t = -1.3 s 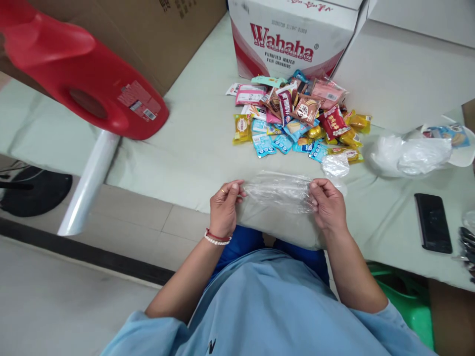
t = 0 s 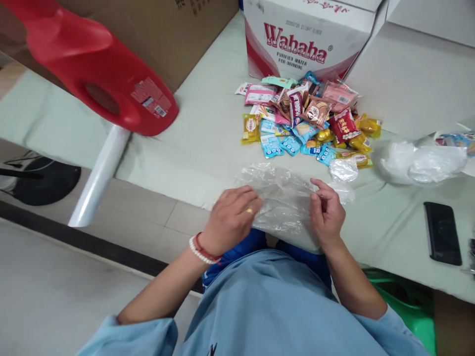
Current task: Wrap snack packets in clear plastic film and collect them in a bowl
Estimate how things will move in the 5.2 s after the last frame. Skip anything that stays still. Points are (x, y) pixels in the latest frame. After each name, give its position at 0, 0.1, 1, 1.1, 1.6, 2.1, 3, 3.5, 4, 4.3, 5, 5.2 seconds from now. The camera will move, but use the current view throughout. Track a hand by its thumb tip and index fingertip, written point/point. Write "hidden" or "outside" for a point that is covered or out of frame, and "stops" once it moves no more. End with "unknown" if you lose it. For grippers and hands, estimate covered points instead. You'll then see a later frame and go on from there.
clear plastic film sheet: (281, 198) (282, 197) (265, 196) (267, 196) (269, 208) stops
brown snack packet: (317, 111) (317, 111) (317, 111) (317, 111) (314, 113) (276, 183) (266, 190) (266, 194) (266, 194) hidden hidden hidden
light blue snack packet: (305, 132) (305, 132) (305, 132) (305, 132) (305, 132) (305, 132) (305, 132) (306, 123) (279, 185) (273, 184) (276, 190) (276, 190)
left hand: (253, 209)/(262, 205) (267, 207)/(275, 200) (233, 180)/(228, 167) (247, 183)/(248, 167) (260, 178)/(262, 163) (260, 177)/(262, 162) (258, 174)/(259, 158) (259, 175)/(259, 158) (260, 176)/(259, 159) (259, 175)/(259, 158) (239, 194)/(256, 186) (242, 217)/(253, 208)
right hand: (312, 198)/(314, 197) (312, 206)/(315, 205) (283, 199)/(281, 183) (282, 199)/(280, 183) (311, 124)/(311, 105) (292, 182)/(293, 182) (272, 202)/(264, 184) (313, 130)/(310, 119) (285, 173)/(284, 169) (277, 194)/(280, 173) (286, 237)/(284, 209) (297, 229)/(289, 224)

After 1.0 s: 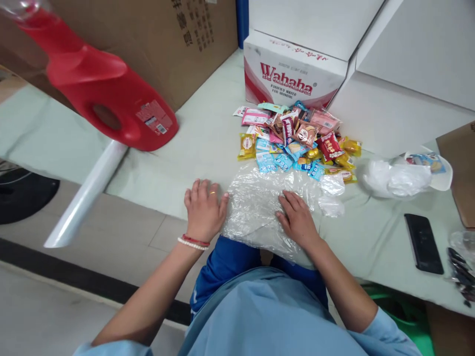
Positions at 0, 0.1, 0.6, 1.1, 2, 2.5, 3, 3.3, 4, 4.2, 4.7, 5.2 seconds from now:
clear plastic film sheet: (261, 210) (263, 210) (265, 222) stops
brown snack packet: (306, 133) (306, 133) (304, 135) (272, 197) (262, 205) (262, 208) (262, 208) hidden hidden hidden hidden hidden
light blue snack packet: (296, 150) (296, 150) (296, 150) (296, 150) (296, 150) (297, 143) (274, 199) (269, 198) (271, 205) (271, 205) (271, 205) (271, 198)
left hand: (230, 194)/(225, 181) (244, 197)/(245, 182) (256, 193)/(258, 178) (256, 192)/(258, 178) (254, 189)/(255, 173) (255, 189)/(255, 173) (255, 190)/(255, 174) (255, 190)/(255, 174) (235, 208)/(252, 200) (238, 232)/(248, 222) (242, 242)/(254, 232) (242, 242)/(250, 219)
right hand: (278, 213)/(276, 197) (277, 213)/(275, 197) (302, 144)/(301, 128) (287, 197)/(287, 197) (268, 216)/(260, 199) (304, 150)/(301, 140) (280, 188)/(278, 184) (272, 208)/(275, 187) (282, 251)/(280, 222) (292, 243)/(284, 238) (274, 226)/(280, 197) (275, 208)/(271, 183)

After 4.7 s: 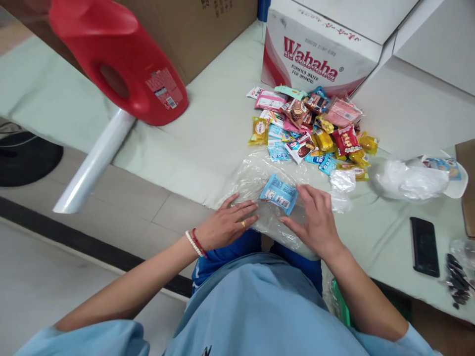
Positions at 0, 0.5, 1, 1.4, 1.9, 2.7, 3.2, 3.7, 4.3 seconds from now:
clear plastic film sheet: (271, 208) (271, 208) (271, 208) (269, 197) (279, 188) (294, 186) (291, 187) (282, 186) (261, 183)
light blue snack packet: (279, 194) (279, 187) (273, 187) (275, 187) (275, 187) (276, 183) (276, 184) (276, 184) (268, 183)
left hand: (247, 227)/(259, 219) (246, 227)/(256, 206) (236, 220)/(247, 215) (240, 212)/(245, 213) (251, 170)/(250, 169) (269, 185)/(279, 183) (268, 187)/(278, 187) (272, 187)/(278, 186) (259, 182)/(266, 178)
right hand: (282, 215)/(290, 187) (282, 197)/(281, 172) (274, 205)/(279, 173) (293, 238)/(287, 235) (307, 188)/(306, 193) (305, 192)/(305, 198) (284, 160)/(280, 144) (281, 159)/(281, 160) (273, 189)/(265, 186)

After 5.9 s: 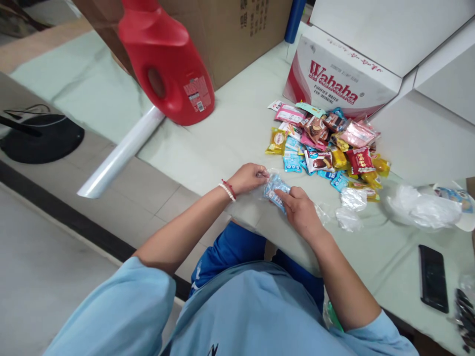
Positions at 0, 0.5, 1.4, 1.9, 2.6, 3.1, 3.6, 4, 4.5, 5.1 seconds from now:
clear plastic film sheet: (275, 190) (275, 190) (272, 189) (280, 196) (300, 200) (304, 204) (303, 204) (298, 201) (290, 193) (289, 193)
light blue snack packet: (278, 192) (276, 193) (274, 190) (279, 197) (287, 191) stops
left hand: (269, 181)/(267, 182) (277, 176)/(270, 178) (264, 181)/(260, 179) (281, 186)/(283, 194) (291, 210)/(294, 194) (291, 210)/(293, 193) (296, 208)/(294, 193) (291, 207)/(296, 195) (290, 207)/(297, 198) (286, 204)/(293, 201)
right hand: (283, 198)/(272, 192) (282, 198)/(269, 191) (283, 200)/(269, 190) (284, 202)/(269, 198) (301, 236)/(289, 226) (314, 215)/(316, 197) (309, 231)/(300, 224) (310, 216)/(314, 211) (304, 194)/(304, 198) (300, 185)/(298, 189)

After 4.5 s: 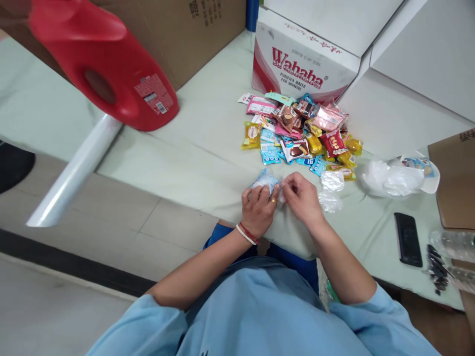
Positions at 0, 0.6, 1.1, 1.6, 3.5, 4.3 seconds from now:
clear plastic film sheet: (269, 185) (269, 186) (262, 185) (287, 191) (410, 168) (427, 167)
light blue snack packet: (266, 184) (267, 184) (262, 185) (287, 191) (411, 167) (429, 168)
left hand: (273, 199)/(279, 189) (268, 196)/(276, 192) (259, 182)/(255, 180) (285, 200)/(283, 195) (263, 213)/(273, 210) (263, 215)/(273, 212)
right hand: (283, 184)/(284, 188) (278, 176)/(277, 180) (269, 181)/(267, 185) (301, 196)/(290, 196) (411, 177)/(417, 174) (391, 191)/(385, 187)

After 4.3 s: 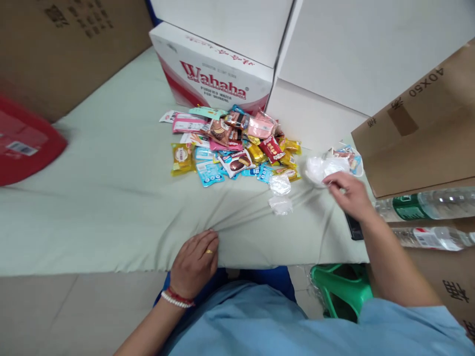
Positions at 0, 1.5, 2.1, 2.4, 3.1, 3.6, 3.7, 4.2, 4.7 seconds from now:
clear plastic film sheet: (281, 206) (236, 241) (245, 225) (245, 224) (234, 216) (239, 218) (240, 222) (219, 222) (227, 242)
left hand: (213, 245)/(224, 238) (226, 237)/(221, 244) (232, 244)/(221, 232) (239, 246)/(228, 244) (222, 237)/(211, 239) (204, 228)/(190, 230) (204, 229)/(185, 230) (233, 241)/(231, 244) (216, 248)/(211, 251)
right hand: (326, 184)/(321, 181) (247, 236)/(241, 230) (269, 215)/(271, 212) (236, 240)/(238, 234) (285, 228)/(280, 225) (269, 229)/(269, 228) (269, 243)/(268, 241) (238, 286)/(228, 291) (229, 246)/(231, 233)

